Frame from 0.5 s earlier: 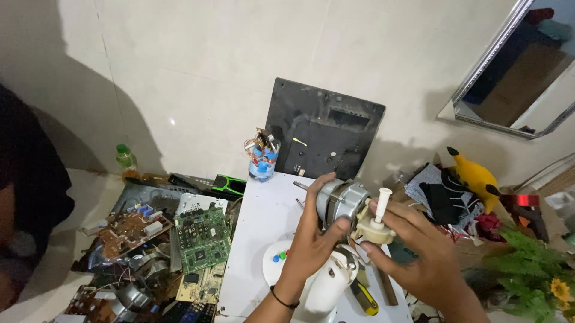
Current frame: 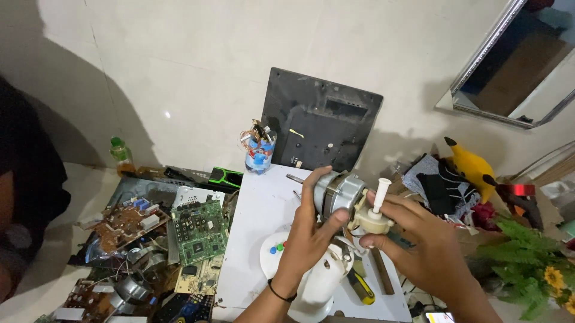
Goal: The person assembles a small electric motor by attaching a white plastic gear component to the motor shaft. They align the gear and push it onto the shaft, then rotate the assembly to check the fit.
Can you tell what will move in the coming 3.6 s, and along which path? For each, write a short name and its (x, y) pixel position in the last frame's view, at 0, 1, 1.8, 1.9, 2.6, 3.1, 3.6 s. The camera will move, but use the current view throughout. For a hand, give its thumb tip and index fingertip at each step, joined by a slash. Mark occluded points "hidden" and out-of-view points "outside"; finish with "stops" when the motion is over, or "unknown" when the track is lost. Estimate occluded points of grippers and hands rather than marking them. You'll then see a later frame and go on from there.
small electric motor with white plastic gearbox: (350, 201) (349, 201) (359, 213) (360, 213) (392, 214) (389, 213) (378, 211)
left hand: (345, 209)/(332, 170) (339, 209)/(328, 169) (353, 229)/(340, 175) (353, 232)/(337, 176) (417, 242)/(368, 175) (426, 258)/(366, 173) (411, 251)/(362, 173)
right hand: (363, 243)/(368, 195) (364, 242)/(367, 197) (373, 256)/(387, 201) (380, 257)/(400, 202) (395, 253)/(394, 206) (395, 252)/(384, 207) (385, 254)/(375, 206)

